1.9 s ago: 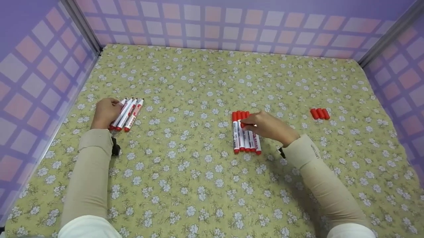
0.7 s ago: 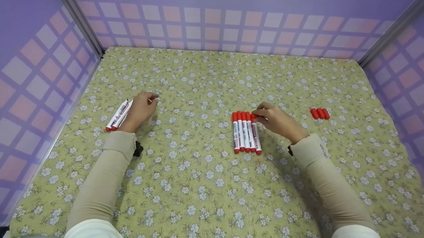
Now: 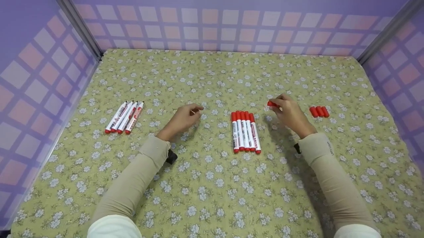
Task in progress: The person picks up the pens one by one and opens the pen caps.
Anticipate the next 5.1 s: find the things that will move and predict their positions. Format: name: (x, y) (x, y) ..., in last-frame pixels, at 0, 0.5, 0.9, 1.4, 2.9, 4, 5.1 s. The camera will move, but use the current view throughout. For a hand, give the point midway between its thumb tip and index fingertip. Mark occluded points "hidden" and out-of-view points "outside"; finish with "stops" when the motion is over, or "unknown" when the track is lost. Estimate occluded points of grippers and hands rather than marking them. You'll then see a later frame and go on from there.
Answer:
red marker cap: (272, 104) (290, 103) (301, 106) (304, 109) (309, 109) (308, 109) hidden
white marker with red end: (235, 134) (235, 134) (235, 134) (235, 134) (234, 133) (230, 133) (223, 122)
red marker cap: (234, 116) (234, 116) (234, 116) (234, 116) (234, 116) (235, 115) (236, 106)
left hand: (201, 108) (221, 116) (228, 120) (232, 122) (232, 125) (230, 122) (229, 111)
right hand: (267, 103) (286, 101) (295, 105) (299, 108) (301, 107) (301, 102) (277, 99)

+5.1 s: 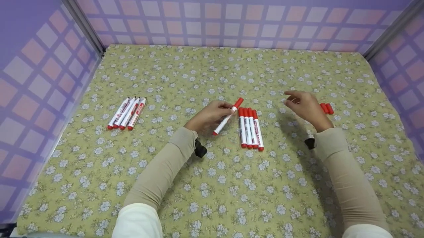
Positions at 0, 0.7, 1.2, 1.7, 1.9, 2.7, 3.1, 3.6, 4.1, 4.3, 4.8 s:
white marker with red end: (226, 119) (225, 110) (225, 112) (227, 113) (227, 113) (231, 115) (231, 114) (232, 114) (227, 113) (223, 112) (214, 109)
red marker cap: (238, 102) (239, 106) (240, 111) (240, 113) (241, 113) (239, 115) (239, 115) (240, 114) stops
left hand: (232, 107) (230, 106) (231, 110) (233, 113) (234, 113) (236, 113) (236, 113) (236, 113) (230, 111) (226, 110) (215, 107)
right hand: (281, 95) (255, 99) (240, 106) (235, 113) (233, 114) (236, 113) (236, 114) (236, 113) (238, 112) stops

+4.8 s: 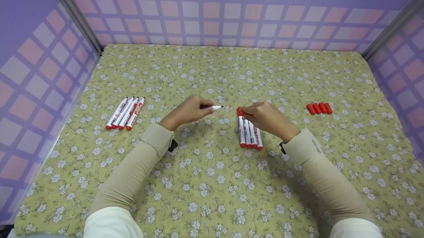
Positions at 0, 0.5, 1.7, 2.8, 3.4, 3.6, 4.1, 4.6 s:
white marker with red end: (213, 108) (199, 101) (146, 87) (119, 96) (113, 103) (112, 105) (112, 106) (110, 114)
red marker cap: (241, 113) (242, 114) (244, 117) (243, 119) (243, 120) (243, 120) (243, 121) (245, 118)
left hand: (214, 107) (199, 99) (149, 85) (119, 95) (113, 101) stops

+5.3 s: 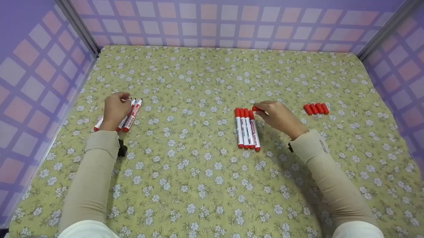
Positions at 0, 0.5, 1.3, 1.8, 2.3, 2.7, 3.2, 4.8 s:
red marker cap: (256, 108) (268, 103) (293, 99) (310, 96) (322, 98) (327, 101) (330, 105) hidden
left hand: (128, 94) (153, 97) (194, 106) (213, 110) (227, 115) (231, 118) (234, 119) (239, 121)
right hand: (252, 109) (264, 103) (288, 98) (306, 95) (318, 96) (323, 98) (326, 102) unknown

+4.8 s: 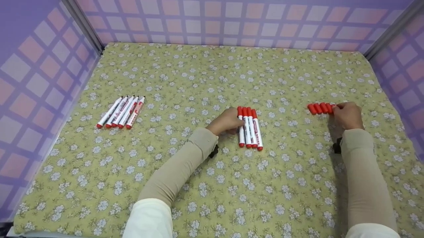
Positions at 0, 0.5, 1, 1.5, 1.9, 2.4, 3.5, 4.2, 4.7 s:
white marker with red end: (241, 128) (239, 128) (237, 127) (235, 126) (233, 123) (231, 122) (234, 116) stops
red marker cap: (240, 111) (240, 111) (239, 110) (241, 109) (244, 111) (248, 114) (245, 115) stops
left hand: (241, 120) (240, 120) (237, 120) (233, 117) (238, 114) stops

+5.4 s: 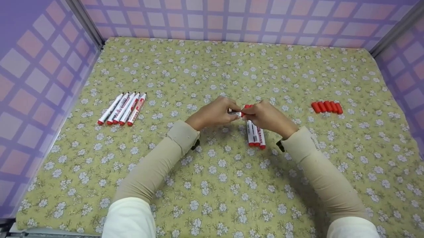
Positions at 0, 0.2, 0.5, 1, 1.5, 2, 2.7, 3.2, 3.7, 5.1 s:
white marker with red end: (235, 114) (236, 114) (236, 114) (237, 113) (237, 114) (237, 114) (233, 110) (218, 102) (199, 95) (153, 104)
left hand: (240, 113) (239, 112) (239, 112) (240, 110) (241, 111) (239, 110) (234, 109) (220, 100) (200, 94) (156, 95)
right hand: (239, 112) (240, 112) (240, 111) (240, 111) (240, 113) (242, 111) (244, 110) (247, 110) stops

